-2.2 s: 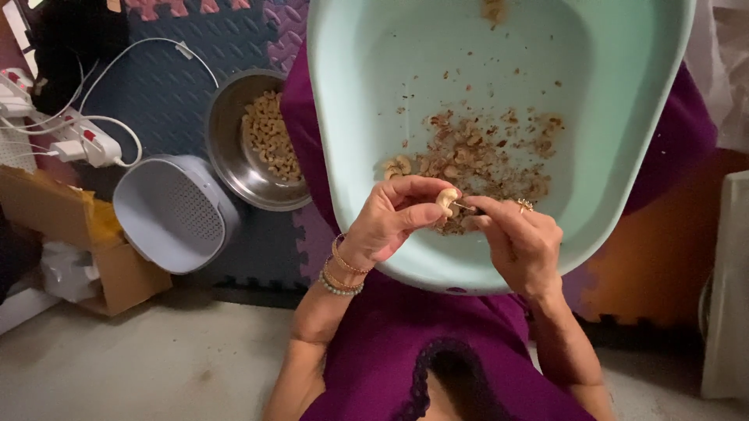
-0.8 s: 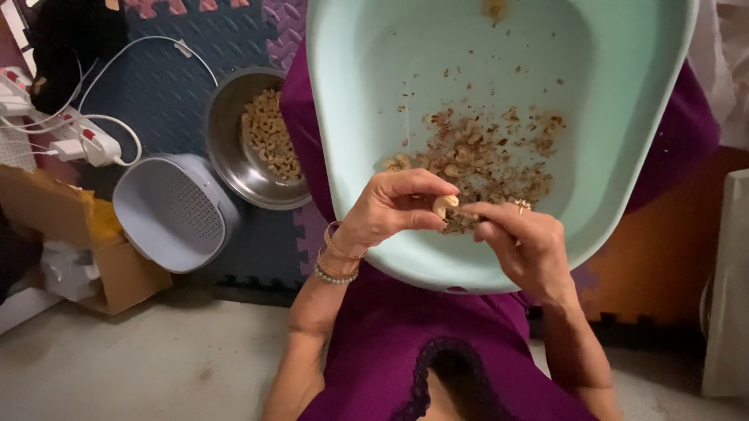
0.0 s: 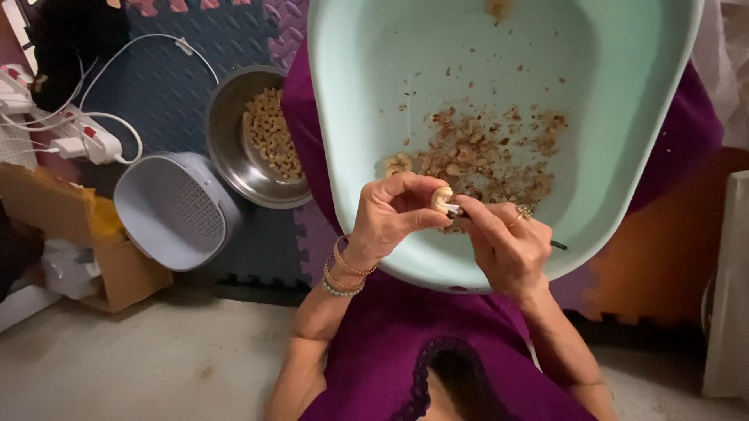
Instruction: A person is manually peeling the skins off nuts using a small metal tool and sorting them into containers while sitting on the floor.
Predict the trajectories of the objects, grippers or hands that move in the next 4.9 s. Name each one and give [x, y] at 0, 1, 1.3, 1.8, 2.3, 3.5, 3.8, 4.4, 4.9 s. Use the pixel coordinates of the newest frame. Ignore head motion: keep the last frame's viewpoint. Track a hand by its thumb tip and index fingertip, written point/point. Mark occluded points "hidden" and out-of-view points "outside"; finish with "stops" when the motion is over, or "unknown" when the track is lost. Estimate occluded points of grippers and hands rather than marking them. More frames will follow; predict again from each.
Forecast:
small black-handled peeling knife: [468, 214] [472, 215] [470, 209] [567, 202] [558, 186] [566, 239] [587, 246] [668, 202] [655, 190]
whole cashew nut: [441, 198] [440, 201] [441, 201] [299, 188] hidden hidden hidden hidden hidden
pile of unpeeled cashews: [474, 159] [474, 159] [474, 159] [474, 159] [474, 159] [467, 216] [490, 218] [482, 123] [478, 65]
left hand: [451, 222]/[446, 185] [449, 223]/[442, 188] [450, 225]/[447, 189] [306, 195]/[288, 171] [395, 168]/[404, 152] [512, 168]/[531, 150] [508, 213]/[531, 198] [524, 196]/[557, 178] [544, 134]/[564, 119]
right hand: [470, 210]/[461, 202] [479, 215]/[467, 206] [477, 211]/[467, 206] [573, 189]/[556, 183] [567, 170]/[550, 165] [583, 220]/[560, 215] [615, 225]/[589, 219] [721, 193]/[693, 179] [697, 182]/[667, 162]

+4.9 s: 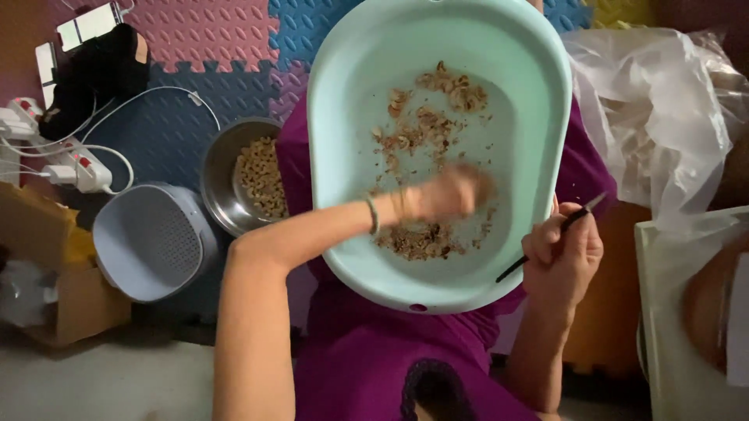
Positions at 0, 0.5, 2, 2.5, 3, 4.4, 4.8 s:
small black-handled peeling knife: [564, 225] [556, 221] [536, 224] [526, 225] [430, 224] [465, 216] [466, 215]
pile of unpeeled cashews: [433, 129] [448, 108] [431, 102] stops
left hand: [486, 189]/[502, 179] [381, 208]/[379, 215] [393, 218]/[401, 224] [389, 235]/[388, 235] [364, 215]/[375, 197] [409, 245]/[409, 245] [433, 259]/[446, 263]
right hand: [591, 219]/[570, 204] [580, 216]/[559, 206] [557, 214]/[538, 209] [543, 212]/[524, 208] [417, 231]/[426, 223] [443, 221]/[450, 215] [447, 216]/[450, 211]

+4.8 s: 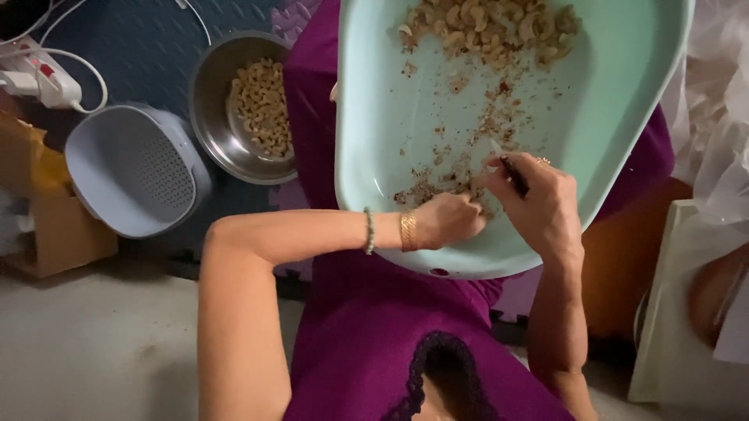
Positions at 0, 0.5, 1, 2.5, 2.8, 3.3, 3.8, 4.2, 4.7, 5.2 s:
small black-handled peeling knife: [513, 174] [563, 164] [573, 173] [527, 259] [572, 236] [580, 233] [587, 221] [584, 214] [535, 193] [576, 198]
left hand: [450, 215]/[464, 219] [478, 94]/[482, 101] [441, 202]/[434, 204] [460, 212]/[458, 215] [439, 190]/[441, 197] [467, 195]/[463, 202] [494, 192]/[492, 198] [504, 175]/[506, 177] [493, 183]/[502, 175] [455, 151]/[462, 152]
right hand: [489, 173]/[493, 167] [523, 166]/[534, 143] [528, 171]/[537, 153] [505, 247]/[517, 231] [538, 229]/[548, 216] [549, 225]/[557, 211] [557, 217]/[566, 202] [556, 204]/[555, 197] [501, 183]/[501, 178] [560, 186]/[562, 172]

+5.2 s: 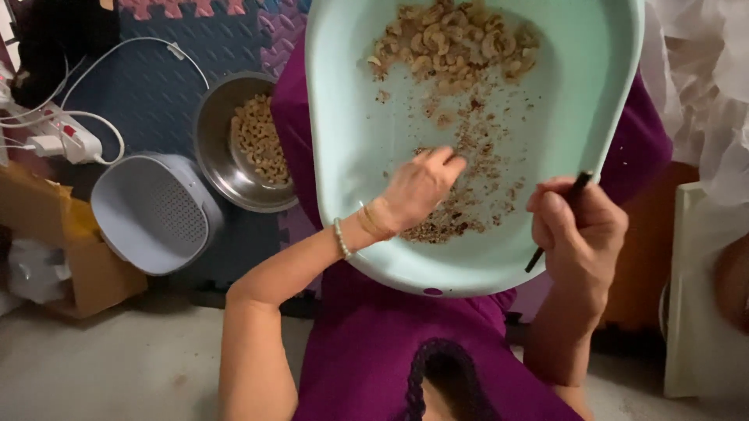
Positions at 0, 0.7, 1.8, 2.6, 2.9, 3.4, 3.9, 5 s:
small black-handled peeling knife: [564, 210] [495, 191] [471, 183] [491, 176] [495, 183] [507, 169] [491, 185] [470, 194]
left hand: [446, 169]/[453, 169] [452, 166]/[457, 159] [442, 168]/[434, 168] [443, 171]/[436, 172] [452, 178]/[454, 168] [443, 175]/[453, 163] [453, 189]/[461, 172] [441, 184]/[452, 167]
right hand: [548, 199]/[546, 185] [468, 193]/[470, 182] [473, 186]/[470, 170] [483, 182]/[481, 168] [470, 182]/[470, 180] [503, 172]/[483, 166] [471, 184]/[468, 185] [475, 198]/[464, 193]

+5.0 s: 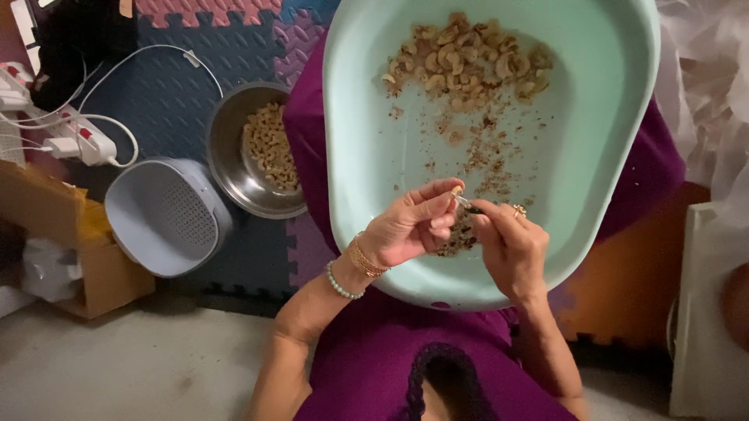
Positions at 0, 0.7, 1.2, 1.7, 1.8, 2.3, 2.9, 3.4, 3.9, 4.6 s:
small black-handled peeling knife: [475, 209] [477, 203] [486, 202] [491, 200] [491, 198] [495, 196] [477, 198] [482, 199] [507, 192] [532, 185]
small cashew piece: hidden hidden hidden hidden hidden [450, 123] [448, 167] [445, 192] hidden hidden
left hand: [446, 199]/[457, 182] [447, 205]/[453, 192] [389, 208]/[397, 192] [284, 147]/[273, 142] [353, 136]/[349, 129] [445, 124]/[454, 116] [440, 177]/[452, 159] [434, 209]/[448, 187] [273, 148]/[273, 140] [463, 116]/[469, 112]
right hand: [481, 213]/[469, 207] [485, 208]/[475, 199] [492, 206]/[475, 205] [496, 203]/[479, 201] [496, 203]/[480, 200] [499, 201]/[482, 198] [478, 201]/[469, 195] [486, 203]/[481, 190] [503, 189]/[502, 179] [532, 192]/[521, 182]

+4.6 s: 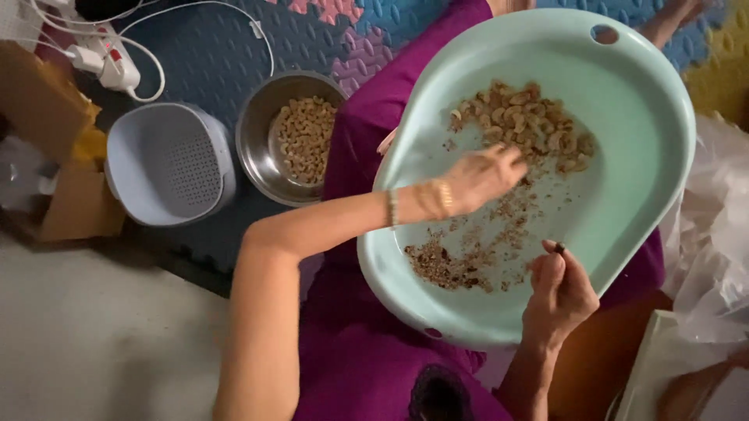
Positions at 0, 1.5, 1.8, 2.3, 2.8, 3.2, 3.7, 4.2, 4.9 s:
small black-handled peeling knife: [559, 251] [512, 230] [501, 232] stops
left hand: [505, 170]/[511, 169] [485, 214]/[488, 200] [480, 215]/[487, 204] [480, 216]/[488, 212] [480, 218]/[486, 213] [478, 214]/[486, 207] [479, 215]/[488, 209] [479, 215]/[488, 208] [482, 220]/[492, 216]
right hand: [558, 257]/[549, 246] [514, 238]/[508, 220] [504, 241]/[495, 225] [503, 242]/[495, 226] [505, 239]/[497, 222] [510, 243]/[501, 226] [507, 243]/[501, 224] [508, 248]/[483, 246] [503, 242]/[499, 226]

